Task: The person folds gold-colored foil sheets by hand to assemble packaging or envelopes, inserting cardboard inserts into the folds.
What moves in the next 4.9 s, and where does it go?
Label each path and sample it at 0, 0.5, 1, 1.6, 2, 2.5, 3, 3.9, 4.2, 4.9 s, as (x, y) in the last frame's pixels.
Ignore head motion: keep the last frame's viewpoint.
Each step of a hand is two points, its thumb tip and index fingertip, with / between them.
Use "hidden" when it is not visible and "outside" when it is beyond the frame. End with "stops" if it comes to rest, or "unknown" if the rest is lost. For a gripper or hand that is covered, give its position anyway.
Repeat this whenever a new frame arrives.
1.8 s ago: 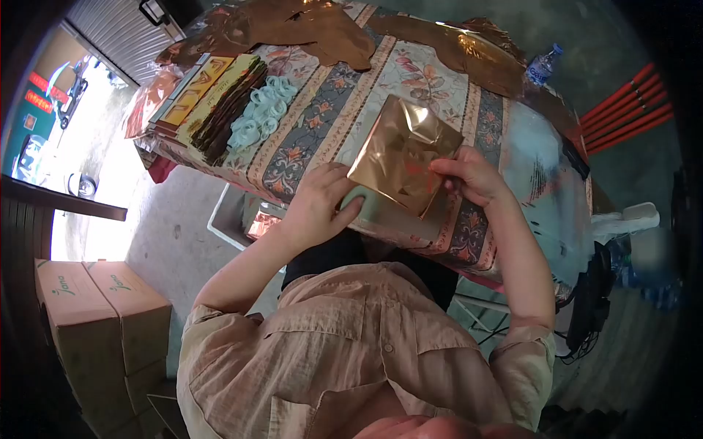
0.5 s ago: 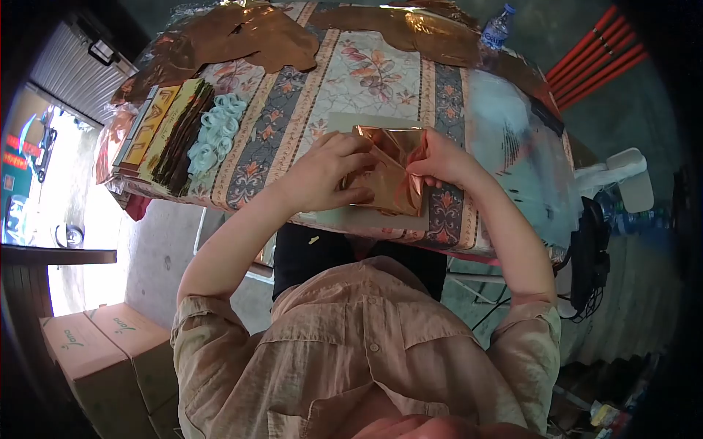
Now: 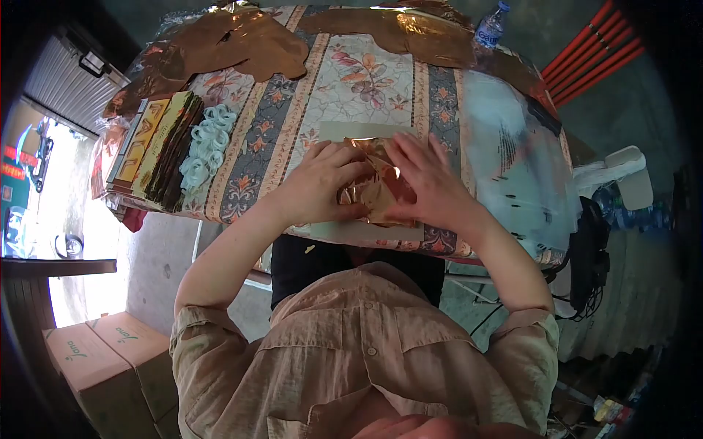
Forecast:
left hand: (359, 208)/(369, 171) (354, 209)/(361, 157) (370, 229)/(379, 205) (377, 226)/(383, 213) (375, 227)/(386, 213) (375, 226)/(384, 216) (373, 228)/(386, 216) (379, 226)/(379, 216) (383, 226)/(384, 217) (356, 245)/(374, 229)
right hand: (389, 211)/(392, 146) (395, 227)/(395, 147) (395, 227)/(394, 147) unknown

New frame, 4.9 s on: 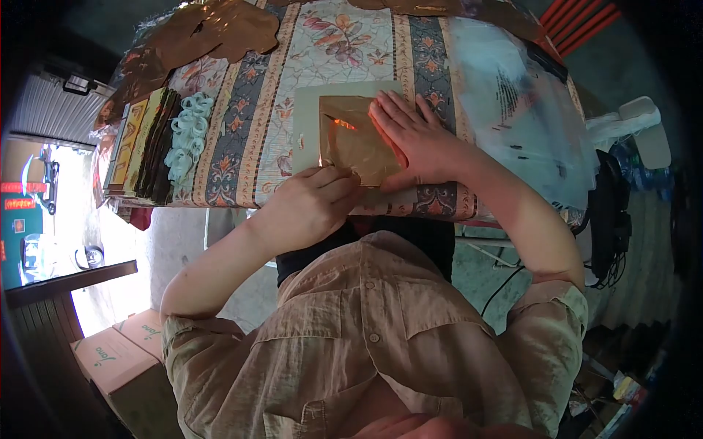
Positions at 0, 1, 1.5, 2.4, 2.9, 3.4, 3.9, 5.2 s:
folded gold foil sheet: (361, 140) (359, 142) (363, 142) (399, 132) (397, 131) (390, 115) (392, 109) (394, 131)
pale cardboard insert card: (354, 140) (354, 140) (354, 140) (396, 133) (397, 131) (392, 113) stops
clear plastic bag with warning text: (516, 114) (516, 114) (516, 114) (516, 114) (516, 114) (516, 114) (531, 113) (286, 155)
left hand: (340, 213)/(358, 194) (330, 194)/(331, 110) (325, 197)/(333, 111) (366, 179)/(371, 99) (361, 166)/(374, 93) (489, 125)/(499, 114) (499, 108)/(505, 103) (304, 186)/(307, 148)
right hand: (384, 189)/(375, 103) (384, 194)/(376, 105) (385, 192)/(376, 103) (397, 115)/(396, 85) (394, 128)/(400, 92) (395, 132)/(397, 97) (396, 130)/(402, 93) (391, 130)/(398, 91)

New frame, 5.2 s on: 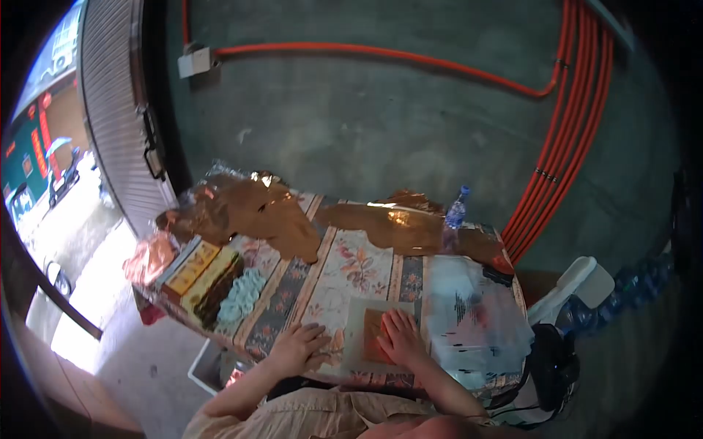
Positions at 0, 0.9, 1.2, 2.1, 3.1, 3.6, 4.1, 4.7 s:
folded gold foil sheet: (380, 337) (379, 336) (377, 336) (378, 337) (362, 335) stops
pale cardboard insert card: (378, 336) (379, 338) (378, 339) (374, 334) (357, 328) stops
clear plastic bag with warning text: (313, 338) (318, 330) (314, 329) (317, 326) (306, 324) (313, 322) (319, 325) (318, 328)
left hand: (321, 359)/(329, 338) (354, 333)/(348, 325) (352, 329)/(340, 317) (352, 319)/(344, 321) (321, 313)/(319, 306) (328, 318)/(331, 311) (332, 325)/(335, 313) (329, 337)/(327, 324)
right hand: (378, 336)/(387, 312) (380, 334)/(386, 312) (379, 334)/(386, 312) (378, 334)/(384, 312) (362, 335)/(369, 310) stops

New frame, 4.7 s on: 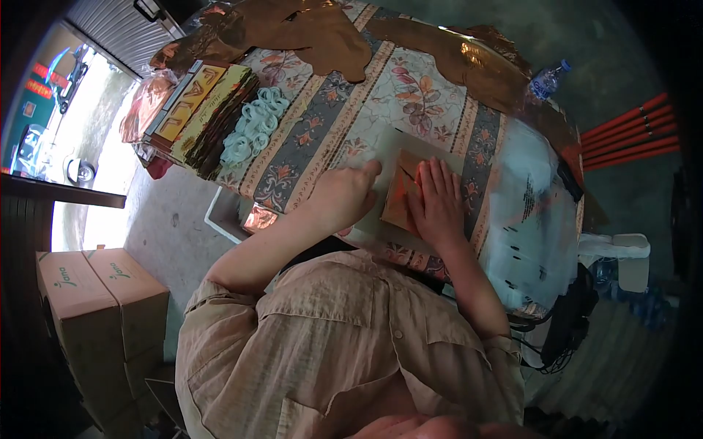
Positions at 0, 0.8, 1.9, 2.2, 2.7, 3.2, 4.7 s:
clear plastic bag with warning text: (355, 177) (354, 181) (364, 178) (368, 181) (373, 181) (376, 179) (381, 182)
left hand: (368, 193)/(368, 173) (363, 211)/(372, 184) (377, 200)/(380, 170) (376, 194)/(390, 171) (385, 189)/(386, 177) (387, 192)/(390, 178) (389, 210)/(399, 167)

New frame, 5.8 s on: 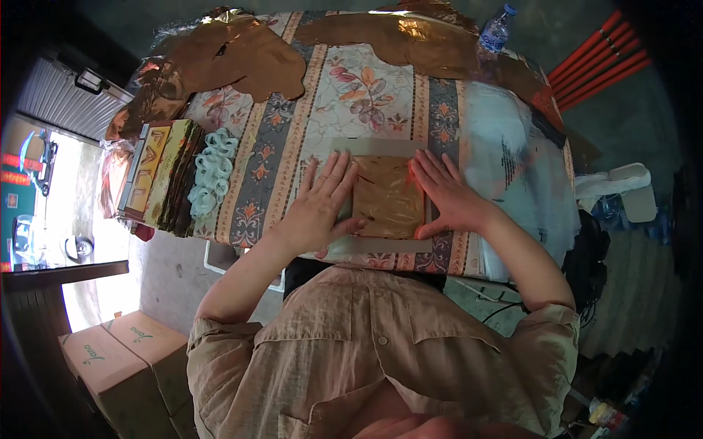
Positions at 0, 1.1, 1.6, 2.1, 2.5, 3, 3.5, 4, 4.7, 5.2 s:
folded gold foil sheet: (388, 198) (330, 191) (332, 181) (338, 164) (337, 163) (330, 159) (333, 163) (331, 164) (327, 170) (347, 183)
pale cardboard insert card: (381, 195) (326, 191) (327, 178) (339, 160) (337, 158) (330, 155) (333, 158) (331, 159) (325, 165) (346, 177)
clear plastic bag with warning text: (357, 194) (325, 193) (327, 181) (340, 166) (338, 165) (331, 161) (335, 164) (333, 163) (327, 170) (346, 181)
left hand: (362, 222)/(357, 165) (374, 224)/(364, 164) (356, 236)/(373, 175) (360, 244)/(364, 215) (352, 245)/(364, 217) (354, 246)/(366, 218) (321, 182)/(325, 170) (310, 121)/(304, 118) (297, 124)/(293, 134) (320, 132)/(312, 139)
right hand: (419, 238)/(416, 160) (375, 222)/(369, 161) (401, 183)/(399, 159) (381, 197)/(388, 188) (373, 200)/(375, 192) (370, 193)/(371, 188) (374, 196)/(365, 181) (372, 200)/(371, 194) (371, 199)/(370, 193) (366, 104)/(366, 114)

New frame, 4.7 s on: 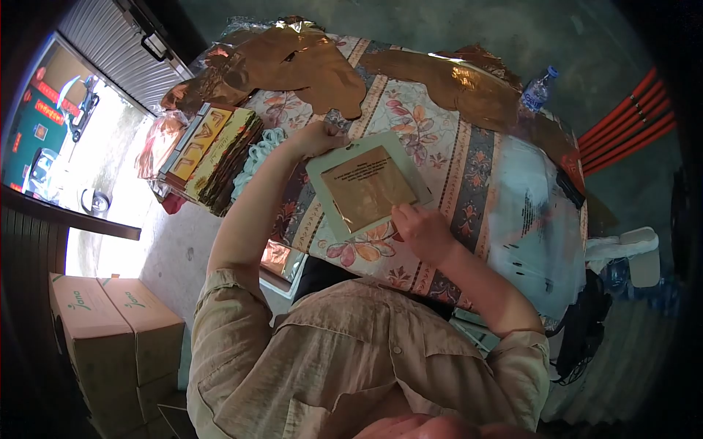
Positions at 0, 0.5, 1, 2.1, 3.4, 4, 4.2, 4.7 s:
folded gold foil sheet: (369, 189) (383, 205) (381, 201) (374, 196) stops
pale cardboard insert card: (368, 184) (383, 200) (384, 198) (375, 191) (383, 189) (381, 189) stops
clear plastic bag with warning text: (369, 189) (383, 203) (383, 202) (375, 196) (384, 194) (383, 194) stops
left hand: (351, 142)/(344, 150) (370, 154)/(361, 159) (370, 158)/(368, 146) (366, 267)/(378, 251) (400, 236)/(412, 220) (397, 222)/(404, 215) stops
right hand: (403, 223)/(403, 217) (414, 138)/(412, 148) (427, 169)/(434, 160) (397, 237)/(400, 238) (415, 251)/(421, 235) (517, 193)/(516, 190) (508, 206)/(508, 201) (437, 265)/(440, 260)

